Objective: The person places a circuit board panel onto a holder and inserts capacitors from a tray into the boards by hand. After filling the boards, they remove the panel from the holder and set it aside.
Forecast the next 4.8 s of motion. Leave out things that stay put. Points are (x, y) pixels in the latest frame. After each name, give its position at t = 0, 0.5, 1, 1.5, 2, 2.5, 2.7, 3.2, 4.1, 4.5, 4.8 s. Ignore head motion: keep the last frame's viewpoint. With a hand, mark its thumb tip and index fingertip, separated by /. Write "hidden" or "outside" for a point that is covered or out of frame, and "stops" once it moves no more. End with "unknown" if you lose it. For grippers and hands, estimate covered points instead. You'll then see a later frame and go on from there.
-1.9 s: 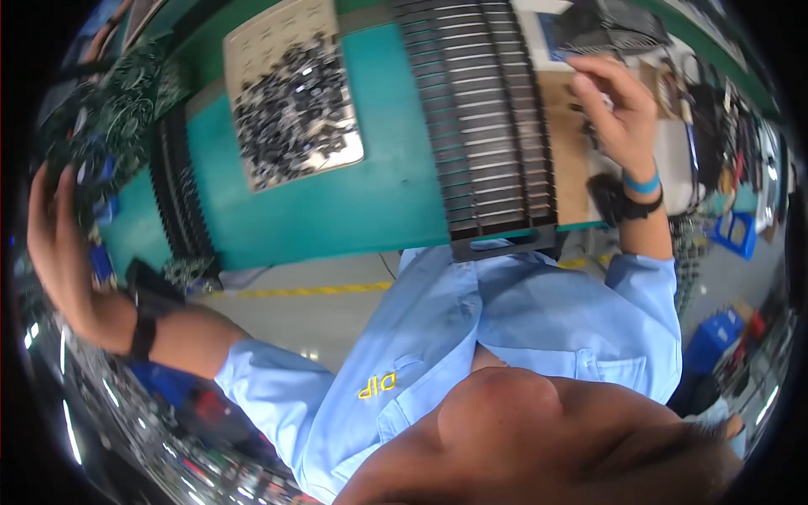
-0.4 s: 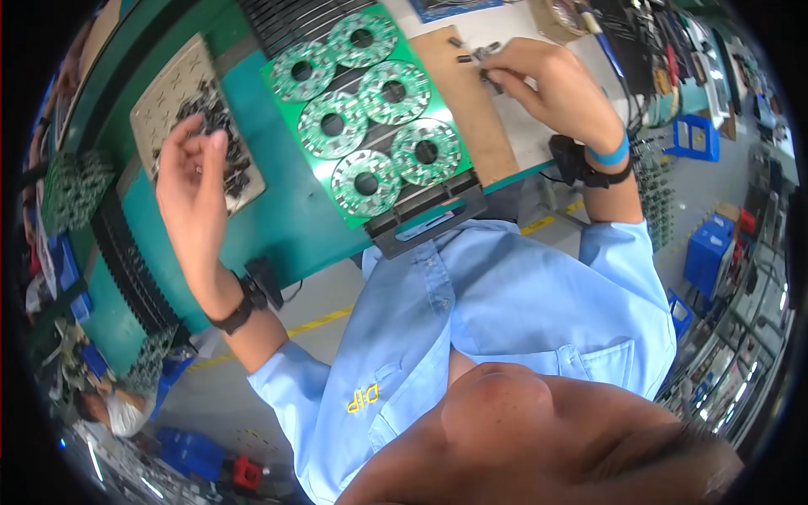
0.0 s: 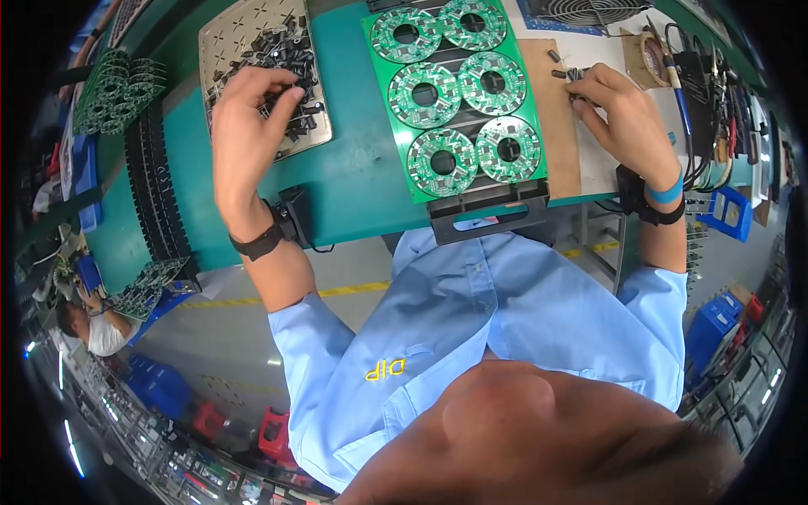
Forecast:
small black capacitor: hidden (587, 94) (549, 136) (517, 161) (510, 161) (505, 160) (506, 161) (501, 152) (509, 156) stops
small black capacitor: hidden (311, 94) (291, 59) (331, 68) (373, 86) (411, 111) (419, 124) (429, 134) (440, 156) (441, 137) (442, 138)
left hand: (295, 91)/(289, 75) (309, 101)/(308, 88) (291, 69)/(288, 57) (323, 71)/(316, 60) (378, 95)/(372, 82) (408, 118)/(406, 105) (411, 127)/(412, 115) (421, 141)/(425, 127) (428, 162)/(433, 149) (433, 145)/(439, 131) (431, 144)/(437, 131)
right hand: (584, 101)/(575, 88) (591, 100)/(588, 90) (563, 145)/(552, 127) (526, 173)/(520, 159) (522, 171)/(511, 155) (518, 172)/(508, 156) (520, 172)/(509, 156) (520, 174)/(503, 156) (587, 107)/(590, 88) (583, 107)/(588, 92) (584, 109)/(586, 97)

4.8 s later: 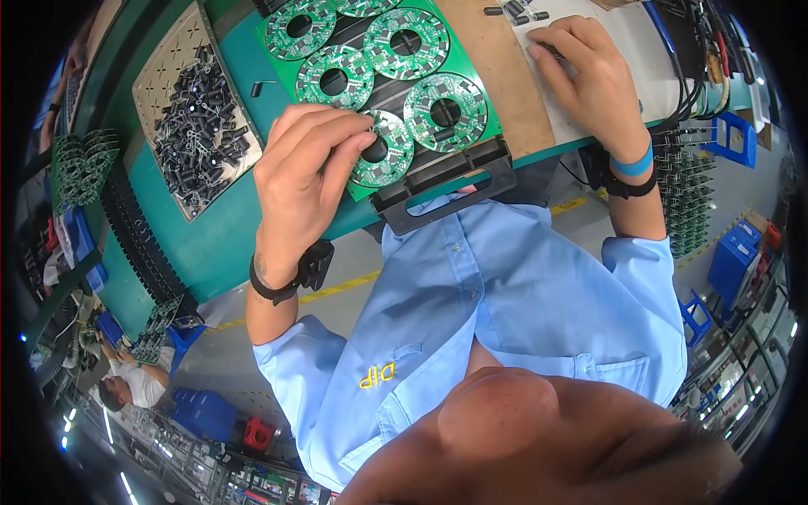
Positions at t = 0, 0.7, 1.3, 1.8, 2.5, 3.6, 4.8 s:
small black capacitor: hidden (536, 37) (544, 47) (504, 111) (483, 129) (435, 140) (436, 136)
left hand: (364, 138)/(363, 123) (370, 134)/(365, 119) (370, 131)/(365, 118) (366, 132)/(363, 118) (372, 135)/(374, 121) (254, 84)/(255, 61) (263, 81)/(256, 74)
right hand: (540, 51)/(539, 37) (544, 47)/(535, 31) (548, 56)/(546, 40) (509, 120)/(507, 101) (486, 140)/(488, 124) (460, 142)/(454, 126) (461, 137)/(460, 126)

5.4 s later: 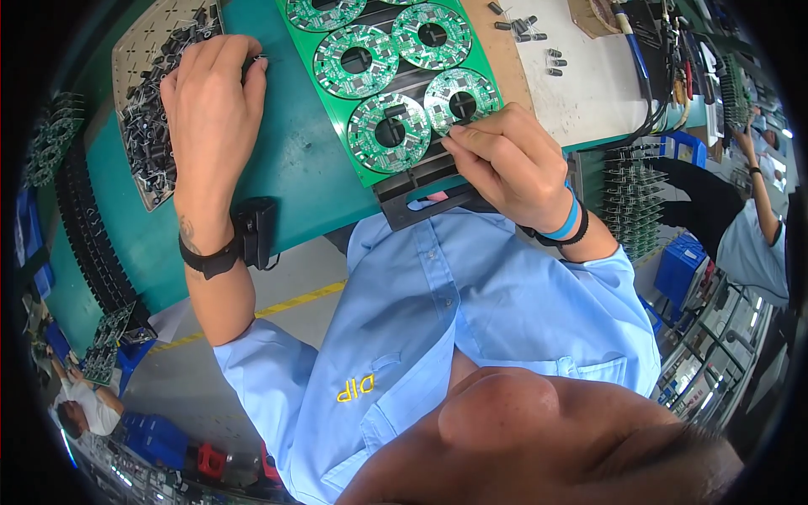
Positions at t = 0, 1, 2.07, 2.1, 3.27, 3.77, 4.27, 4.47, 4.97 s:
small black capacitor with bent leads: (260, 57) (371, 71) (390, 114) (390, 113) (390, 111) (391, 112) (399, 112) stops
small black capacitor: hidden hidden (525, 38) (526, 38) (551, 35) (557, 22) outside outside outside
left hand: (256, 62)/(250, 50) (354, 79)/(365, 58) (356, 122)/(378, 109) (357, 123)/(379, 109) (361, 123)/(383, 105) (360, 122)/(382, 107) (370, 129)/(392, 112) (365, 129)/(386, 112) (376, 138)/(398, 115)
right hand: (451, 144)/(459, 133) (537, 48)/(535, 24) (532, 48)/(535, 36) (534, 48)/(536, 36) (552, 43)/(556, 34) (556, 31)/(561, 22) outside outside outside

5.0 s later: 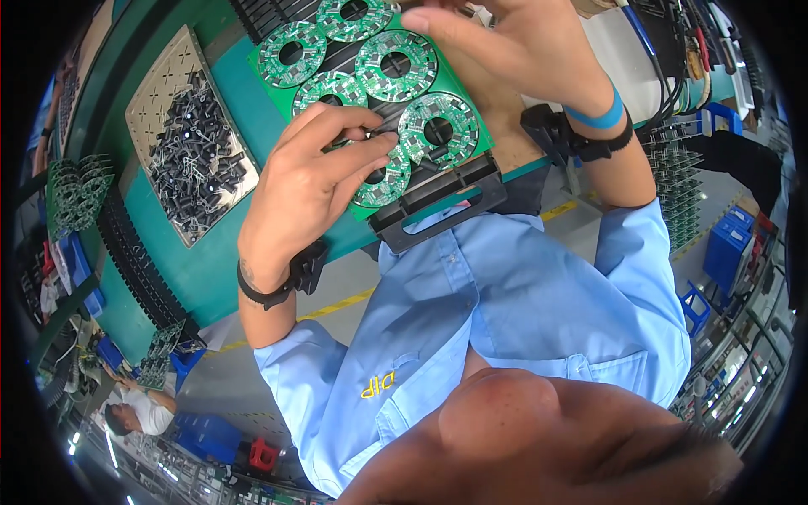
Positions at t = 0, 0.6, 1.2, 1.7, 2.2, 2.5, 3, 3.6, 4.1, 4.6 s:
small black capacitor: (403, 11) (398, 77) (399, 83) (399, 87) (390, 91) (392, 88) (397, 94) stops
small black capacitor: hidden hidden hidden hidden (165, 113) (173, 109) (185, 101) (340, 113) (330, 101) (326, 98)
left hand: (375, 162)/(390, 138) (210, 100)/(198, 78) (192, 109)/(187, 111) (184, 108)/(179, 107) (166, 113)/(164, 114) (181, 107)/(168, 118) (185, 102)/(179, 100) (332, 122)/(331, 106) (321, 112)/(324, 97) (314, 109)/(319, 93)
right hand: (413, 13)/outside (419, 82)/(399, 70) (425, 82)/(404, 76) (426, 85)/(403, 79) (419, 90)/(396, 85) (426, 83)/(402, 79) (458, 29)/(439, 14) (450, 33)/(440, 19) (431, 24)/(420, 11) (439, 38)/(437, 13)

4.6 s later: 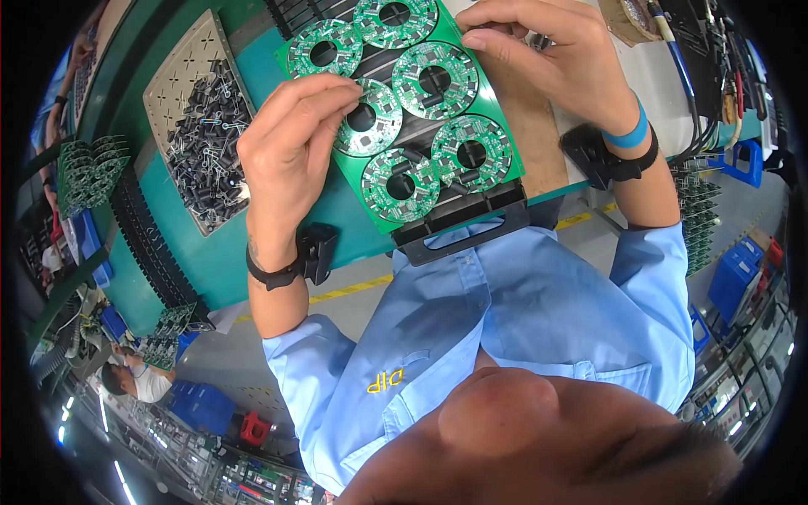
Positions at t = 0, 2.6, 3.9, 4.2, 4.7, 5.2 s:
small black capacitor: (460, 30) hidden (439, 91) (435, 95) (431, 98) (434, 101)

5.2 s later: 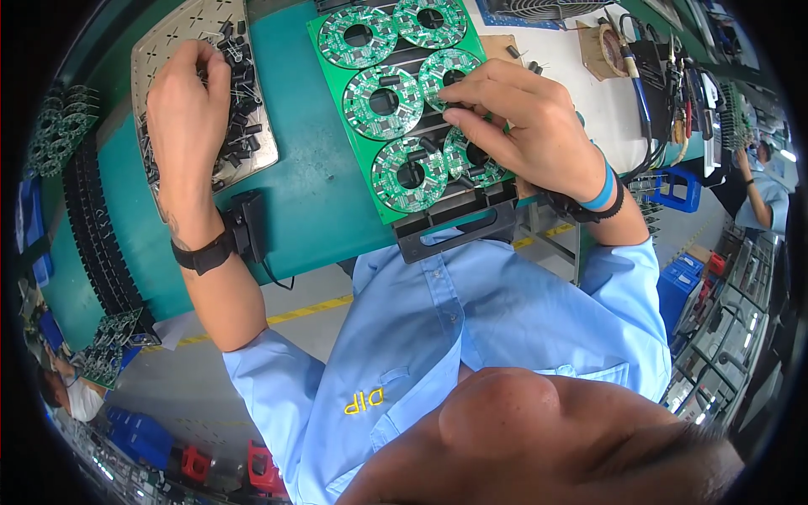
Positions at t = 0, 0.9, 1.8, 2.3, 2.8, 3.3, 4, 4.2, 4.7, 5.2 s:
small black capacitor: hidden hidden hidden hidden (224, 50) (216, 37) (349, 48) (393, 63) (381, 84) (387, 97)
small black capacitor: hidden hidden hidden hidden hidden hidden (506, 74) (503, 78) (497, 36) (494, 38)
left hand: (217, 55)/(208, 55) (233, 52)/(223, 47) (229, 53)/(216, 52) (222, 48)/(212, 54) (220, 49)/(216, 47) (215, 38)/(205, 39) (326, 44)/(334, 35) (379, 67)/(392, 54) (368, 90)/(377, 78) (368, 105)/(381, 88)
right hand: (457, 116)/(443, 96) (453, 120)/(442, 101) (455, 123)/(441, 100) (456, 124)/(440, 102) (461, 125)/(437, 102) (461, 134)/(447, 114) (525, 84)/(518, 68) (510, 84)/(506, 72) (507, 53)/(508, 36) (500, 52)/(501, 34)

